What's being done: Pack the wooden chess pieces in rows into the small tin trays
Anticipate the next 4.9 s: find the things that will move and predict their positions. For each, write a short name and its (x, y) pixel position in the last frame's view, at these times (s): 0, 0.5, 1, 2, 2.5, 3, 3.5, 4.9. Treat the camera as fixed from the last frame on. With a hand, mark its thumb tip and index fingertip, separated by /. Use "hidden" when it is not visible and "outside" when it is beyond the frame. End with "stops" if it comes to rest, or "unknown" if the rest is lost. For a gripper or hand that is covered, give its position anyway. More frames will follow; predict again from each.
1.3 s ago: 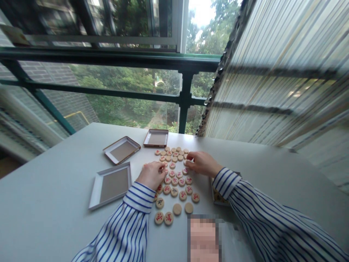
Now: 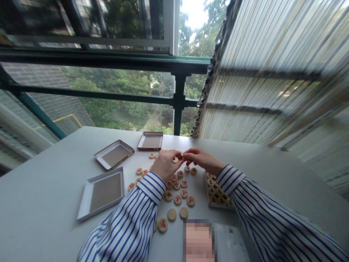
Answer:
round wooden chess piece, dark character: (181, 157) (177, 166) stops
round wooden chess piece, red character: hidden hidden hidden (174, 151) (165, 155) (169, 163) hidden (159, 167)
left hand: (183, 161)/(182, 157) (177, 167)/(176, 168) (178, 168)/(176, 168) (176, 155)/(177, 149) (166, 156)/(167, 154) (172, 161)/(171, 162) (173, 154)/(173, 155) (166, 148)/(166, 147)
right hand: (183, 156)/(181, 159) (191, 155)/(190, 156) (186, 159)/(185, 157) (190, 150)/(187, 152) (190, 158)/(185, 155) (186, 162)/(187, 162) (188, 158)/(187, 156) (188, 150)/(186, 149)

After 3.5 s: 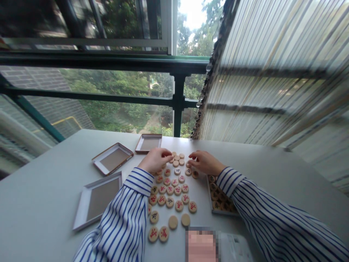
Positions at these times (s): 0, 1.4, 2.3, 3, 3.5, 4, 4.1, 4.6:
round wooden chess piece, black character: hidden (189, 150) (194, 160) hidden hidden (188, 164) stops
small round wooden chess piece: hidden (164, 151) (158, 153) (156, 153) (156, 155) hidden hidden hidden
round wooden chess piece, red character: hidden hidden hidden hidden (168, 155) (167, 150) (167, 148) (166, 148)
left hand: (174, 157)/(173, 158) (166, 151)/(166, 149) (158, 156)/(158, 153) (155, 156)/(158, 151) (156, 155)/(159, 151) (161, 154)/(163, 149) (164, 154)/(164, 148) (169, 151)/(168, 147)
right hand: (189, 161)/(188, 159) (189, 153)/(187, 151) (194, 160)/(195, 160) (176, 154)/(175, 152) (168, 156)/(168, 157) (168, 151)/(167, 152) (168, 149)/(167, 150) (167, 146)/(165, 148)

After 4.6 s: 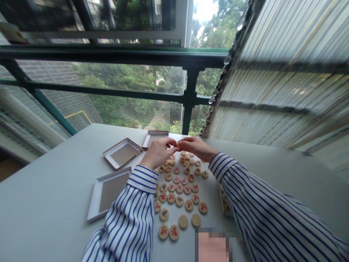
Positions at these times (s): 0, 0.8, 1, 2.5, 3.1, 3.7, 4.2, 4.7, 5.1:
round wooden chess piece, red character: (177, 146) (154, 159) (155, 160) hidden hidden hidden hidden hidden hidden
round wooden chess piece, black character: hidden hidden hidden (188, 147) (187, 147) (200, 145) (196, 152) (196, 153) hidden
left hand: (180, 149)/(178, 145) (157, 162)/(155, 161) (157, 163)/(156, 161) (187, 153)/(186, 146) (190, 151)/(190, 146) (182, 152)/(182, 145) (177, 155)/(177, 151) (166, 152)/(168, 149) (167, 152)/(168, 150)
right hand: (178, 144)/(175, 146) (185, 144)/(183, 145) (188, 146)/(186, 145) (190, 145)/(187, 148) (190, 146)/(187, 148) (199, 146)/(197, 145) (194, 153)/(193, 152) (195, 155)/(197, 154) (185, 153)/(186, 150)

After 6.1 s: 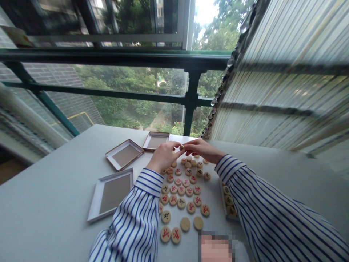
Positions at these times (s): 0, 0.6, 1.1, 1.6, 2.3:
small round wooden chess piece: (182, 148) (181, 152) (180, 156) hidden hidden
small round wooden chess piece: (189, 159) (189, 159) (189, 159) (189, 159) (188, 151)
left hand: (184, 151)/(183, 147) (183, 153)/(183, 152) (182, 156)/(182, 154) (182, 157)/(183, 156) (188, 158)/(188, 150)
right hand: (183, 147)/(181, 151) (192, 149)/(188, 149) (194, 154)/(190, 153) (189, 159)/(189, 158) (189, 151)/(187, 154)

